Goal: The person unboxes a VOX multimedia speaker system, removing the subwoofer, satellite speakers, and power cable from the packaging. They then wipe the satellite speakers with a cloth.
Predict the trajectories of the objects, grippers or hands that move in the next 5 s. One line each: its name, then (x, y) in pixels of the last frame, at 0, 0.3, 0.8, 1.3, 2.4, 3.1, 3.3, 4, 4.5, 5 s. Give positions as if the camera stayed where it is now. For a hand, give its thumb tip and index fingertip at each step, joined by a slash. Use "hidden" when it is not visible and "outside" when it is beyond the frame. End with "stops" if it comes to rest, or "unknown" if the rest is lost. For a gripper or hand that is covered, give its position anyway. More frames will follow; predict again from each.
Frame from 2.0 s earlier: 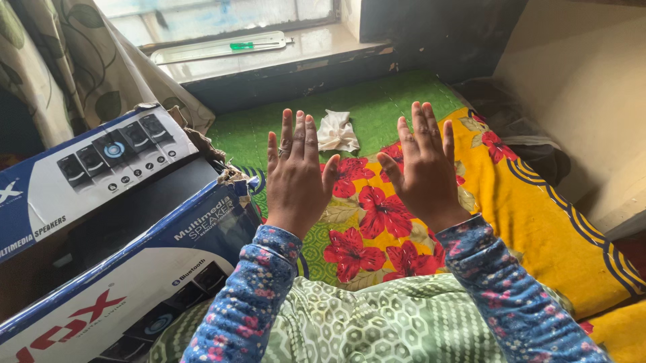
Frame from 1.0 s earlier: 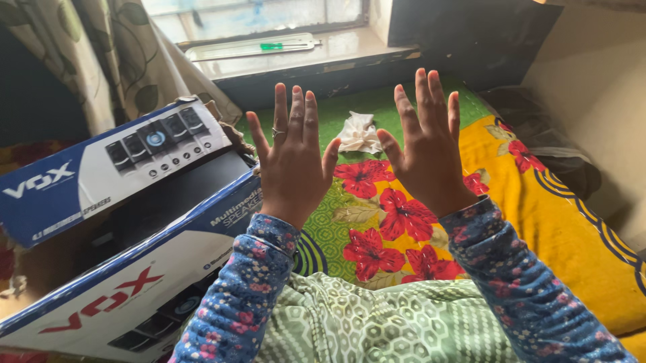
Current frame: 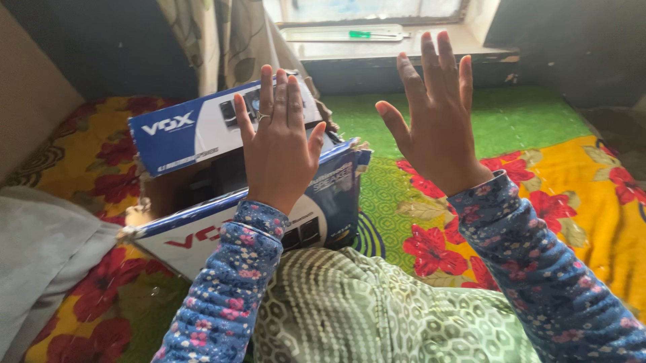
VOX cardboard speaker box: (237, 182) (237, 182) (237, 182) (251, 182) (264, 178) (274, 179) (303, 170) (452, 161) (466, 163) (467, 161)
left hand: (323, 126)/(290, 78) (269, 131)/(231, 91) (235, 128)/(188, 89) (233, 115)/(193, 74) (234, 109)/(219, 105) (245, 106)/(232, 104) (280, 97)/(268, 92) (452, 94)/(440, 85) (472, 97)/(455, 85) (502, 134)/(479, 107)
right hand: (378, 106)/(402, 58) (324, 119)/(343, 72) (265, 198)/(268, 143) (286, 202)/(284, 168) (321, 191)/(306, 157) (339, 193)/(334, 174) (380, 193)/(362, 166) (535, 196)/(526, 170) (551, 197)/(538, 167) (564, 148)/(559, 153)

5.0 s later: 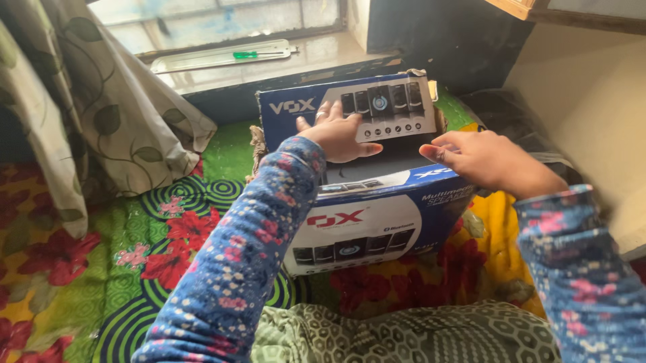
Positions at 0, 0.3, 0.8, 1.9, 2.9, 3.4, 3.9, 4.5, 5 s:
VOX cardboard speaker box: (358, 182) (358, 182) (355, 180) (350, 188) (356, 177) (355, 179) (361, 186) (372, 201) (370, 200)
left hand: (382, 148)/(360, 120) (336, 157)/(302, 156) (312, 158)/(283, 172) (259, 87)/(278, 104) (331, 243)/(306, 196) (326, 230)/(309, 202) (348, 224)/(302, 211) (301, 177)/(291, 185) (303, 175)/(292, 172)
right hand: (441, 151)/(441, 153) (414, 154)/(444, 144) (424, 149)/(450, 127) (565, 62)/(565, 59) (421, 215)/(420, 159) (415, 202)/(426, 183) (407, 162)/(415, 166) (400, 167)/(402, 167) (396, 172)/(398, 162)

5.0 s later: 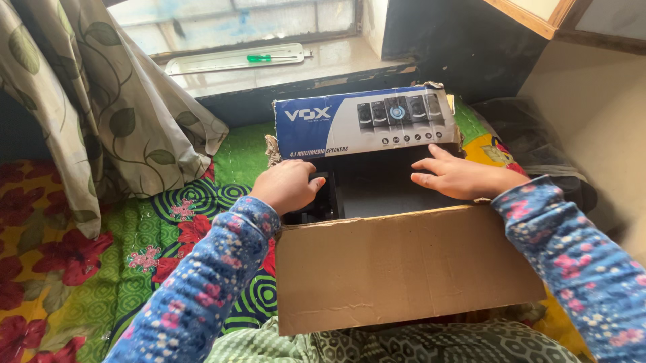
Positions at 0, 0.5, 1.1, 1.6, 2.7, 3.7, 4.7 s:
VOX cardboard speaker box: (389, 207) (389, 196) (384, 194) (386, 213) (388, 217) (382, 222) (382, 222)
left hand: (324, 180)/(311, 176) (318, 113)/(299, 92) (311, 106)/(311, 76) (313, 118)/(318, 96) (332, 146)/(324, 100) (323, 177)/(321, 173) (323, 188)/(323, 175)
right hand: (418, 179)/(417, 168) (430, 122)/(434, 96) (403, 113)/(408, 74) (400, 127)/(396, 97) (396, 145)/(395, 100) (329, 177)/(337, 166) (328, 192)/(345, 179)

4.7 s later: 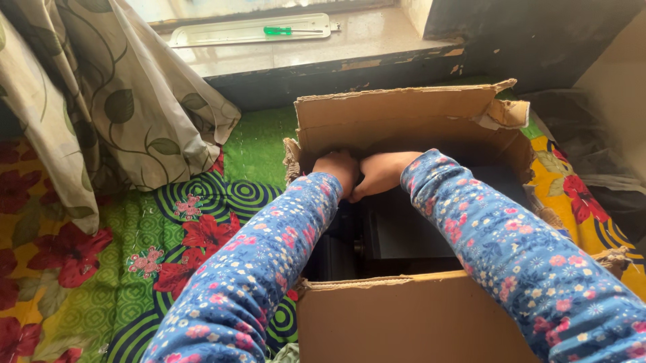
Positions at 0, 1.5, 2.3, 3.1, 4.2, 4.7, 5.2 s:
small black satellite speaker: (356, 178) (358, 170) (357, 167) (360, 147) (382, 133) (418, 109) (480, 97)
left hand: (345, 189)/(346, 173) (342, 190)/(342, 176) (347, 185)/(346, 152) (347, 165)/(345, 131) (362, 149)/(372, 100) (398, 120)/(338, 61) (437, 114)/(391, 111)
right hand: (354, 200)/(373, 182) (365, 172)/(376, 161) (362, 191)/(364, 158) (360, 167)/(361, 128) (383, 155)/(389, 95) (431, 129)/(458, 59) (514, 114)/(577, 29)

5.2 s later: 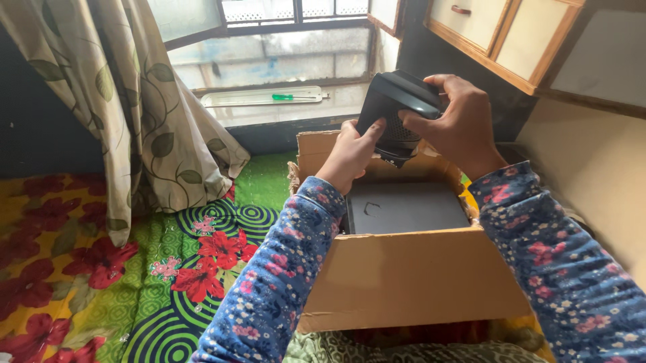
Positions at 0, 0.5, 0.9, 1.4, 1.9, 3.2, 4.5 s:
VOX cardboard speaker box: (399, 232) (399, 232) (399, 232) (399, 232) (399, 232) (399, 232) (388, 204)
small black satellite speaker: (398, 114) (488, 101) (580, 122) (637, 164) (594, 213) (560, 237) (526, 257)
left hand: (378, 124)/(358, 130) (464, 116)/(421, 112) (540, 121)/(487, 126) (595, 158)/(534, 162) (578, 198)/(543, 201) (566, 237)/(530, 229) (456, 223)/(434, 204)
right hand: (405, 115)/(427, 81) (489, 104)/(523, 71) (582, 121)/(627, 94) (633, 167)/outside (586, 218)/(615, 202) (556, 246)/(584, 231) (464, 231)/(469, 214)

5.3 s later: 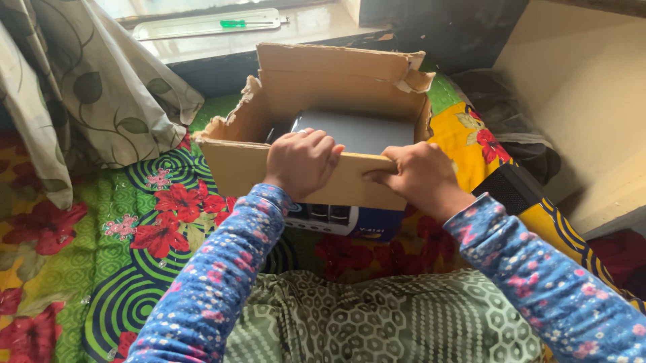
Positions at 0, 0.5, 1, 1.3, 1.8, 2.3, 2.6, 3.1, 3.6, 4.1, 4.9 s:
VOX cardboard speaker box: (323, 146) (308, 151) (303, 146) (301, 150) (293, 152) (283, 157) (274, 154) stops
left hand: (341, 147)/(326, 153) (272, 124)/(269, 131) (246, 140)/(185, 104) (231, 146)/(197, 103) (190, 145)/(185, 99) (178, 140)/(184, 91) (214, 133)/(218, 94) (313, 129)/(313, 111) (314, 123)/(314, 111) (304, 126)/(310, 115) (300, 123)/(306, 112)
right hand: (367, 179)/(385, 166) (302, 180)/(326, 183) (237, 186)/(253, 182) (215, 184)/(233, 183) (210, 163)/(235, 137) (349, 137)/(347, 112) (333, 138)/(323, 100) (329, 151)/(331, 139) (321, 153)/(324, 140) (325, 168)/(326, 149) (324, 172)/(315, 131)

